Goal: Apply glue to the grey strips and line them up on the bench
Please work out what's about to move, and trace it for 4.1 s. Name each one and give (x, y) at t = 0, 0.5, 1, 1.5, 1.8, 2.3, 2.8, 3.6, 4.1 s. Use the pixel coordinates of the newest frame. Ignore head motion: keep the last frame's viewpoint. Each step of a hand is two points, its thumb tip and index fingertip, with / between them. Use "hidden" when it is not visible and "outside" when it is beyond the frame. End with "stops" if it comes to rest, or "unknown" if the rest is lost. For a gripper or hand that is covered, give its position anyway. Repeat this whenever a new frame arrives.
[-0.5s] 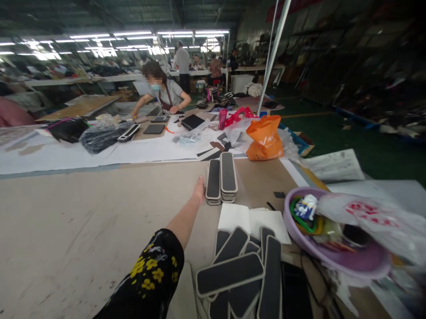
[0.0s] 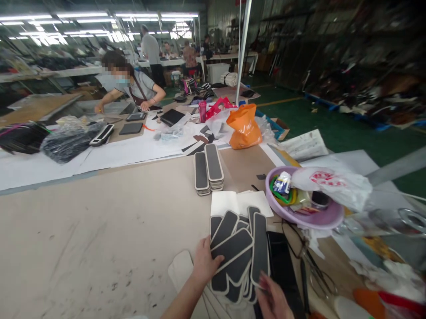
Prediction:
pile of grey strips with beige borders: (236, 253) (239, 259) (236, 260) (233, 262) (226, 267) (222, 265) (223, 260) (221, 243) (220, 254)
left hand: (219, 257)/(211, 237) (229, 263)/(222, 255) (224, 255)/(219, 257) (228, 255)/(225, 254) (223, 262)/(223, 260) (205, 261)/(207, 254) (218, 252)/(216, 246) (207, 248)/(211, 249) (218, 267)/(216, 247)
right hand: (258, 285)/(260, 271) (251, 256)/(262, 245) (251, 259)/(262, 246) (235, 265)/(245, 248) (233, 268)/(241, 246) unknown

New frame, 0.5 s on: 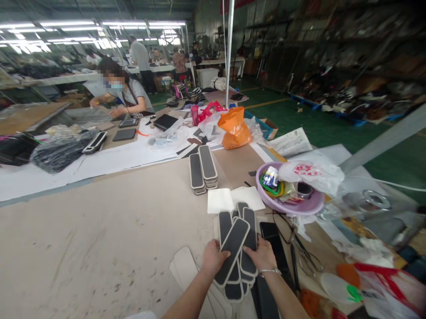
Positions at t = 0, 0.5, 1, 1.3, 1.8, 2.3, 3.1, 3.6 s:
pile of grey strips with beige borders: (236, 250) (233, 250) (230, 252) (224, 257) (220, 255) (221, 252) (218, 235) (218, 244)
left hand: (227, 253)/(220, 247) (221, 247)/(218, 249) (225, 245)/(222, 246) (221, 252)/(221, 251) (204, 252)/(206, 246) (216, 244)/(214, 240) (205, 240)/(210, 242) (216, 254)/(213, 238)
right hand: (246, 245)/(256, 235) (246, 247)/(255, 235) (232, 254)/(240, 239) (230, 256)/(237, 237) unknown

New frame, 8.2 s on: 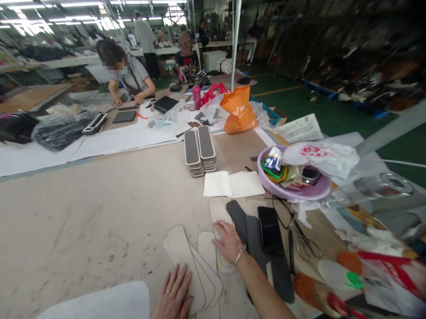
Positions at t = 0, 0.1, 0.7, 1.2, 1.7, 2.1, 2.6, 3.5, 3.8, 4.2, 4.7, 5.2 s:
small bunch of grey strips: (241, 226) (241, 226) (241, 226) (242, 218) (245, 219) (209, 234) (206, 255) (205, 272) (190, 270) (196, 291) (196, 291) (185, 278)
grey strip: (256, 241) (256, 241) (256, 241) (256, 241) (256, 241) (256, 241) (256, 241) (235, 230) (199, 272) (207, 291) (207, 291) hidden
grey strip: (281, 275) (281, 275) (281, 275) (281, 275) (281, 275) (281, 275) (281, 275) (281, 275) (281, 275) (276, 271) (261, 279) (193, 295)
left hand: (186, 295)/(192, 274) (186, 296)/(192, 275) (191, 314)/(189, 297) outside/(188, 308) outside outside outside/(189, 309) outside/(193, 304) outside/(192, 303) outside/(191, 301) outside/(190, 306) outside/(190, 304)
right hand: (216, 240)/(214, 225) (219, 247)/(217, 231) (233, 317)/(228, 300) (252, 295)/(258, 278) (256, 302)/(256, 289) outside/(209, 302) (226, 313)/(229, 288) (248, 252)/(247, 237) (208, 302)/(210, 278) (270, 291)/(280, 280) (257, 305)/(253, 293) outside

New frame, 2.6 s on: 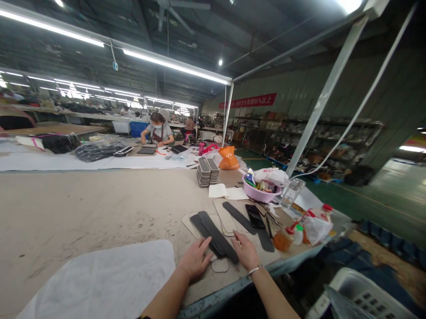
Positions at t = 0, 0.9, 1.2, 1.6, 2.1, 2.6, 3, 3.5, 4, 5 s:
small bunch of grey strips: (213, 236) (216, 237) (206, 230) (213, 236) (213, 236) (205, 228) (209, 233) (208, 241) (216, 236) (226, 236)
grey strip: (239, 218) (234, 211) (215, 224) (220, 236) (220, 236) hidden hidden hidden hidden hidden
grey strip: (264, 237) (264, 237) (264, 237) (262, 233) (253, 226) (214, 228) (217, 230) (212, 236) (220, 228) (231, 227)
left hand: (211, 255)/(211, 238) (214, 256)/(213, 239) (214, 255)/(212, 237) (214, 256)/(212, 237) (213, 256)/(211, 238) (211, 254)/(211, 239) (212, 254)/(212, 239) (209, 236)/(203, 228) (222, 229)/(215, 224) (230, 230)/(226, 230)
right hand: (235, 238)/(235, 231) (244, 220)/(242, 212) (223, 235)/(223, 222) (260, 239)/(265, 235) (252, 234)/(249, 234) (220, 249)/(216, 251) (227, 243)/(230, 233) (221, 250)/(220, 238) (222, 246)/(224, 240) (237, 233)/(232, 232)

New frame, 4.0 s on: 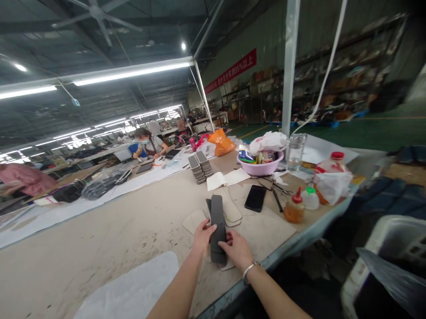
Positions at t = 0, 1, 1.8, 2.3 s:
small bunch of grey strips: (217, 232) (226, 230) (239, 231) (218, 233)
grey strip: (218, 223) (228, 218) (216, 206) (216, 206)
left hand: (217, 225)/(212, 220) (223, 224)/(222, 224) (238, 216)/(237, 213) (220, 230)/(214, 220)
right hand: (221, 243)/(223, 236) (232, 225)/(229, 224) (242, 220)/(242, 210) (249, 230)/(246, 221)

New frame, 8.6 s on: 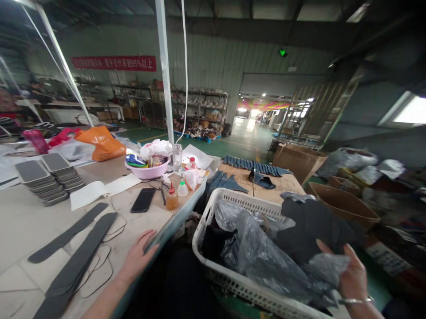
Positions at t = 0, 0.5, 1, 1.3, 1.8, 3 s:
large bunch of grey strips: hidden hidden (117, 205) (67, 242) (79, 248) (58, 255)
left hand: (157, 243)/(156, 232) (100, 292)/(106, 275) outside outside outside/(51, 316) outside

